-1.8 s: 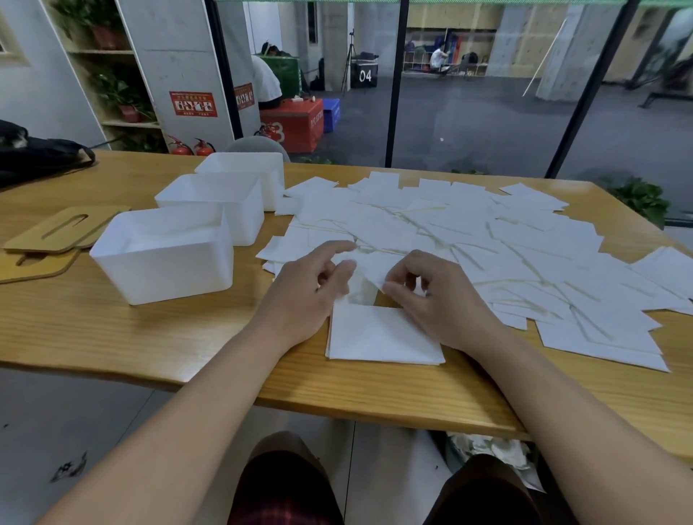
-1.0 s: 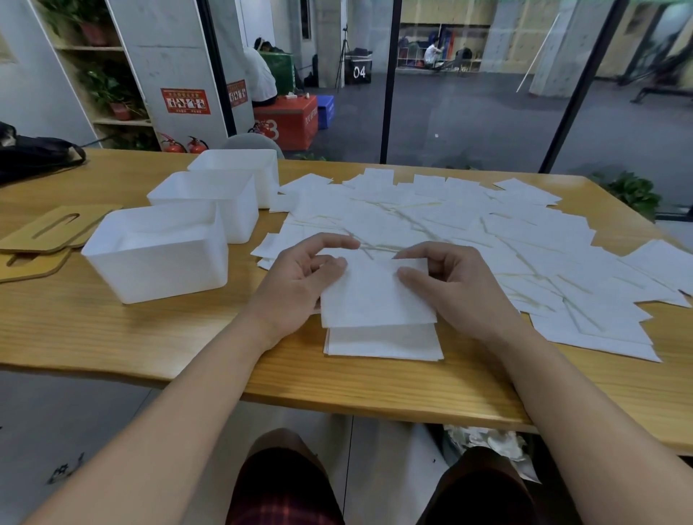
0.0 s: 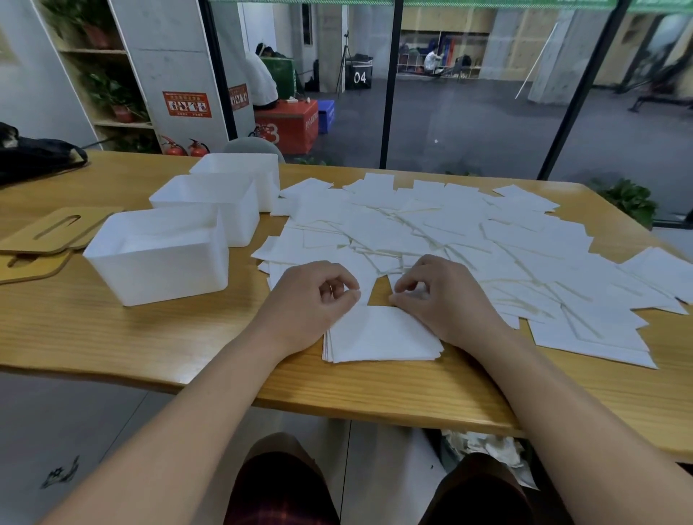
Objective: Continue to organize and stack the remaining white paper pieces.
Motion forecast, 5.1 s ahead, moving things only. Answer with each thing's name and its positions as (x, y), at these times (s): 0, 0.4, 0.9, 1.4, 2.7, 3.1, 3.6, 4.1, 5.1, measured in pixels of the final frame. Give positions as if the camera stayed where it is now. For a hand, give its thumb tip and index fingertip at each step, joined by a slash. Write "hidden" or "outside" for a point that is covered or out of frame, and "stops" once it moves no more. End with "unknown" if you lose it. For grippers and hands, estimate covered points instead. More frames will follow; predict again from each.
white paper sheet: (355, 279) (365, 282) (381, 299) (386, 311) (383, 342) (383, 342) (383, 342) (383, 342) hidden
white paper sheet: hidden hidden hidden hidden (357, 282) (391, 286) (394, 280) (390, 303) (389, 344)
left hand: (356, 295)/(358, 294) (374, 285)/(384, 272) (373, 278)/(382, 268) (356, 275)/(366, 275) (354, 274)/(352, 279) (387, 295)/(395, 289) (375, 266)/(378, 236) (357, 277)/(364, 249) (328, 315)/(349, 278)
right hand: (390, 296)/(397, 295) (399, 276)/(400, 286) (401, 283)/(392, 261) (409, 275)/(399, 253) (396, 318)/(397, 320) (419, 255)/(410, 256) (431, 274)/(422, 257) (423, 283)/(413, 279) (395, 325)/(393, 314)

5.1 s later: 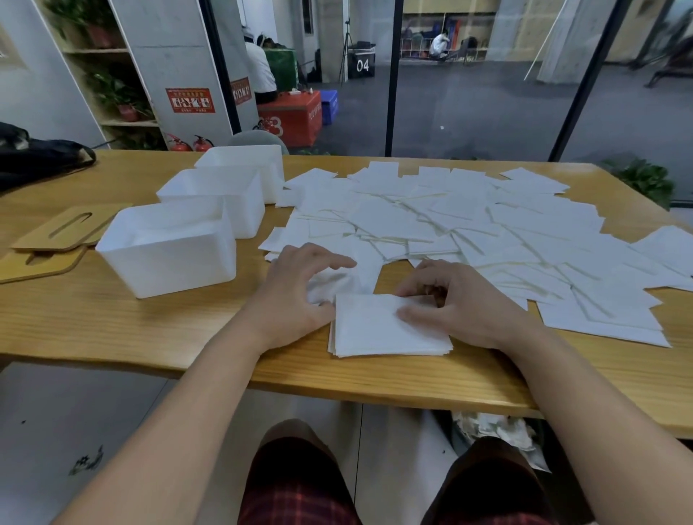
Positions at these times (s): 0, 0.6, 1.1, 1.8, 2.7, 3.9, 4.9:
white paper sheet: (334, 285) (337, 285) (338, 280) (387, 282) (395, 324) (393, 342) hidden
white paper sheet: hidden hidden hidden hidden hidden (377, 289) (403, 313)
left hand: (335, 302)/(355, 265) (339, 283)/(338, 283) (337, 270)/(334, 273) (382, 260)/(380, 236) (360, 287)/(362, 276) (377, 288)/(373, 292) (366, 288)/(374, 277)
right hand: (402, 310)/(399, 298) (414, 313)/(403, 302) (403, 300)/(401, 296) (420, 268)/(399, 270) (425, 294)/(429, 285) (397, 264)/(392, 268) (435, 284)/(432, 274)

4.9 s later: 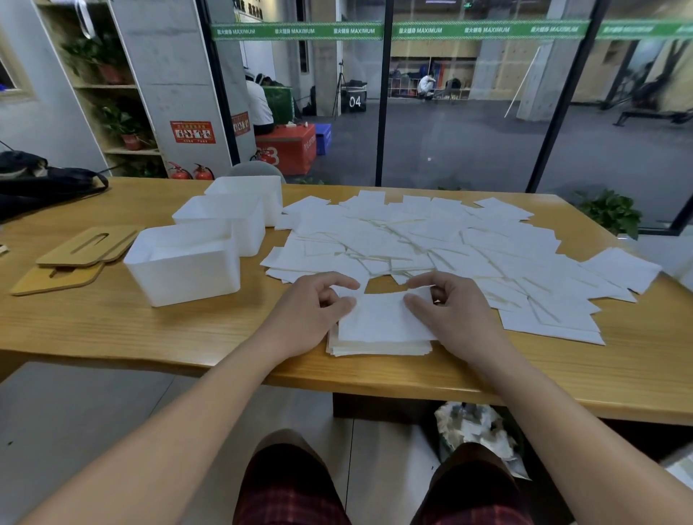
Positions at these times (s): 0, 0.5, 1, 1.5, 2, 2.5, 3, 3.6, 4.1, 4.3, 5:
stack of white paper sheets: (380, 344) (380, 344) (380, 344) (380, 344) (380, 344) (380, 344) (380, 328) (376, 302) stops
white paper sheet: (383, 315) (379, 328) (379, 328) (379, 328) hidden hidden hidden hidden hidden hidden hidden
white paper sheet: hidden (343, 288) (340, 287) (382, 281) (388, 311) (378, 327) hidden hidden hidden hidden hidden
left hand: (353, 295)/(359, 287) (329, 294)/(332, 288) (325, 290)/(329, 295) (354, 280)/(362, 283) (361, 295)/(363, 272) (353, 300)/(354, 284) (365, 321)/(360, 292) (362, 289)/(337, 245) (360, 299)/(338, 240) (358, 301)/(340, 242) (350, 292)/(335, 246)
right hand: (409, 292)/(407, 284) (400, 303)/(412, 301) (401, 305)/(408, 304) (421, 274)/(411, 283) (410, 299)/(413, 277) (412, 312)/(422, 299) (393, 328)/(397, 284) (389, 306)/(393, 279) (390, 296)/(399, 263) stops

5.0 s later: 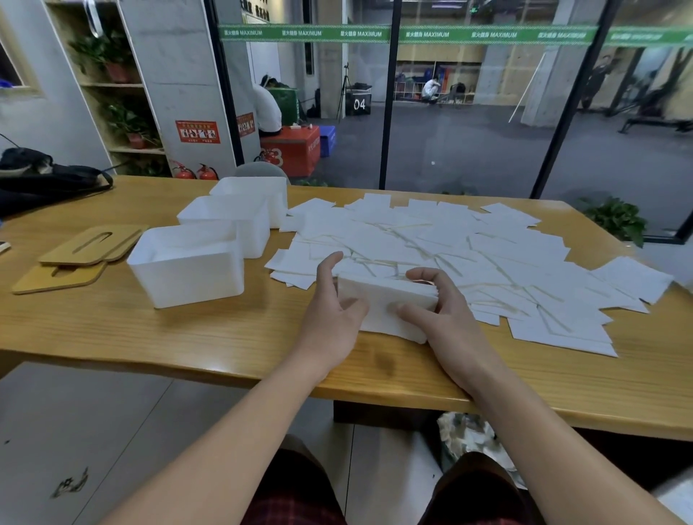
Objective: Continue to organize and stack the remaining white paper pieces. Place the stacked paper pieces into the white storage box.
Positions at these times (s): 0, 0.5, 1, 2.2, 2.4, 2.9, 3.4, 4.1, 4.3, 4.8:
stack of white paper sheets: (386, 306) (371, 297) (295, 277) (188, 246) (195, 246) stops
white paper sheet: hidden hidden hidden hidden hidden hidden (353, 273) (379, 255) (381, 253) (391, 270)
left hand: (357, 297)/(343, 250) (336, 281)/(323, 239) (265, 277)/(266, 268) (161, 238)/(165, 241) (165, 241)/(173, 249) (188, 219)/(195, 227) (332, 274)/(337, 277) (372, 252)/(372, 247) (371, 244)/(373, 243) (373, 232)/(375, 222)
right hand: (400, 303)/(410, 271) (400, 286)/(408, 262) (344, 276)/(340, 274) (216, 235)/(216, 236) (218, 240)/(219, 231) (218, 235)/(223, 216) (360, 289)/(361, 276) (390, 260)/(391, 251) (397, 254)/(399, 248) (406, 260)/(394, 246)

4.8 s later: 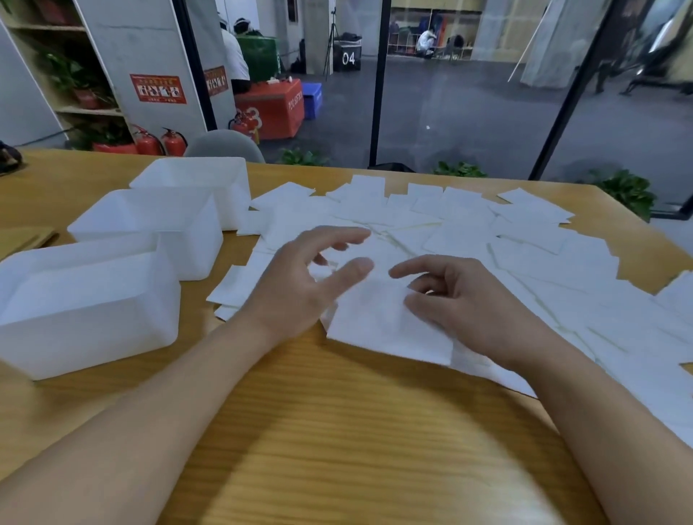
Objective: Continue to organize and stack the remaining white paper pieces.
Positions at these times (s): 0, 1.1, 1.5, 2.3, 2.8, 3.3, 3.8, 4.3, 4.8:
white paper sheet: (390, 314) (375, 361) (375, 361) (375, 361) hidden hidden hidden hidden hidden
white paper sheet: hidden (399, 275) (398, 305) (374, 361) (367, 380) stops
white paper sheet: hidden hidden hidden hidden hidden (359, 322) (375, 316) (379, 339) (372, 367)
left hand: (363, 259)/(366, 240) (364, 271)/(368, 272) (377, 301)/(381, 293) (361, 315)/(360, 312) (346, 300)/(346, 296) (368, 300)/(372, 301) (365, 287)/(367, 296) (363, 295)/(374, 303) (364, 293)/(377, 293)
right hand: (412, 297)/(395, 277) (433, 247)/(440, 268) (420, 284)/(421, 261) (410, 329)/(408, 323) (389, 347)/(394, 335) (392, 320)/(401, 324) (396, 291)/(405, 287) (396, 317)/(392, 285) (407, 322)/(381, 289)

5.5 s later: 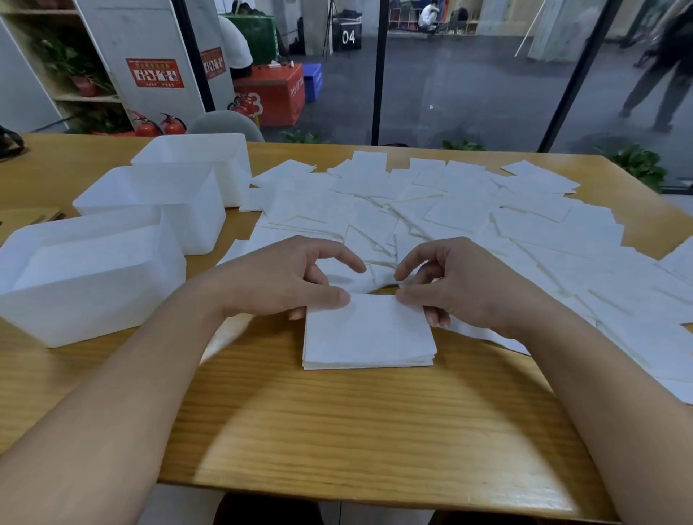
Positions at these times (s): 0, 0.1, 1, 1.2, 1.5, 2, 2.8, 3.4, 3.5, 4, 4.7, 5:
white paper sheet: (368, 328) (370, 332) (356, 346) (356, 346) (356, 346) (356, 346) (356, 346) hidden hidden hidden hidden hidden
white paper sheet: hidden hidden (351, 279) (350, 277) (348, 275) (373, 285) (364, 307) (363, 340) stops
white paper sheet: hidden hidden hidden hidden hidden hidden hidden (350, 283) (350, 283) (356, 279) (374, 301) (364, 279)
left hand: (347, 296)/(362, 269) (346, 300)/(360, 269) (330, 267)/(336, 269) (327, 264)/(336, 267) (325, 265)/(334, 268) (365, 286)/(374, 288) (353, 280)/(360, 261) (335, 313)/(350, 272) (335, 288)/(334, 272) (345, 281)/(343, 282) (370, 280)/(372, 287) (356, 251)/(366, 243)
right hand: (403, 293)/(402, 284) (405, 297)/(404, 288) (383, 307)/(390, 302) (383, 304)/(389, 302) (384, 303)/(390, 304) (387, 252)/(391, 242) (390, 282)/(380, 256) (380, 315)/(386, 292) (378, 319)/(383, 302) (376, 303)/(383, 300) (392, 276)/(385, 254) (402, 269)/(381, 259)

